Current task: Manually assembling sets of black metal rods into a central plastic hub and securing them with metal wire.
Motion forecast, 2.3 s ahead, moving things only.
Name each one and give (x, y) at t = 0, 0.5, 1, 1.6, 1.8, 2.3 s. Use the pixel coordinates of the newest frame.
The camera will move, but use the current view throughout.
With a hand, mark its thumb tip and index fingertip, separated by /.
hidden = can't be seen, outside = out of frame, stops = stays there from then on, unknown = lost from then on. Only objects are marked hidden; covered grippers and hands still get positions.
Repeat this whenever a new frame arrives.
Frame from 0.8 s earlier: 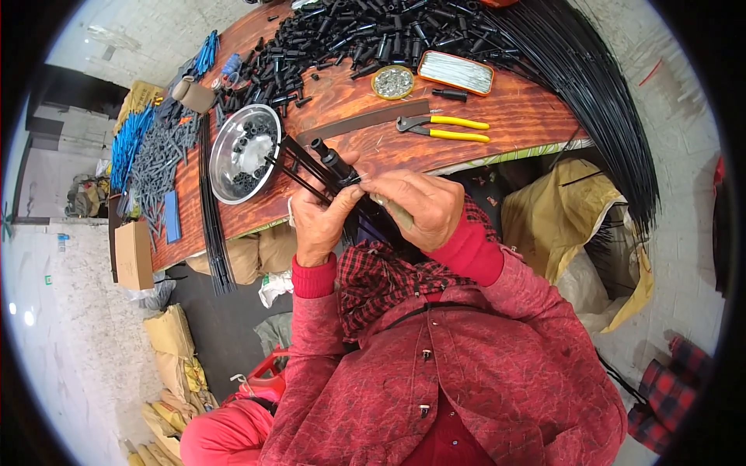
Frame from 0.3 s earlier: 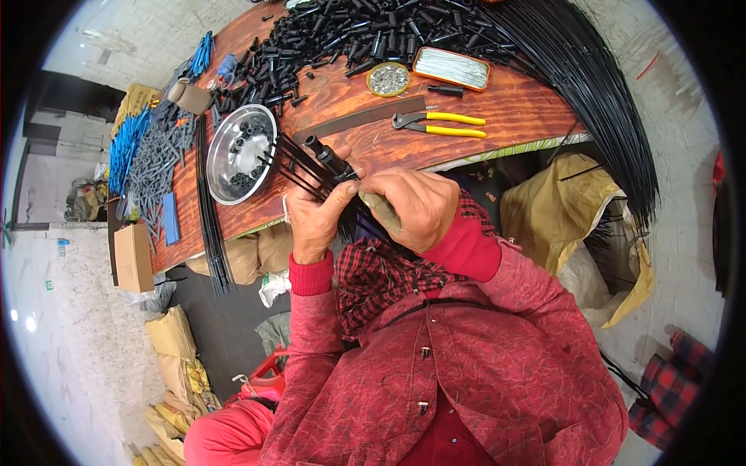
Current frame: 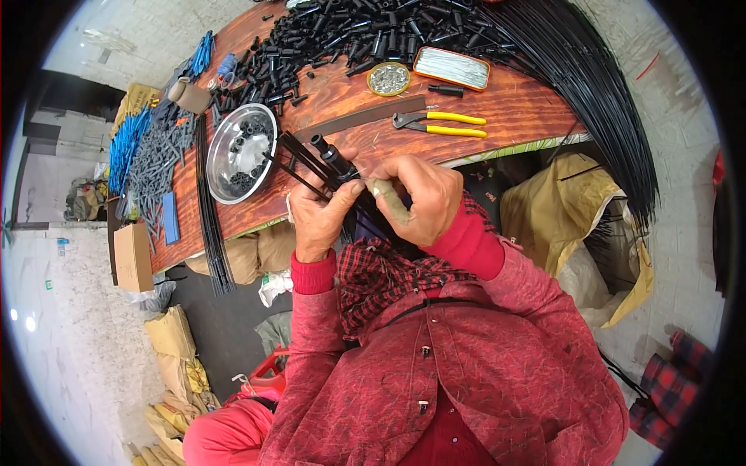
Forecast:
left hand: (360, 183)/(346, 153) (358, 183)/(347, 155) (362, 181)/(353, 161) (365, 181)/(359, 163) stops
right hand: (379, 185)/(385, 177) (383, 196)/(381, 176) (375, 190)/(372, 167) (381, 186)/(381, 171) (379, 183)/(381, 174) (383, 189)/(388, 181)

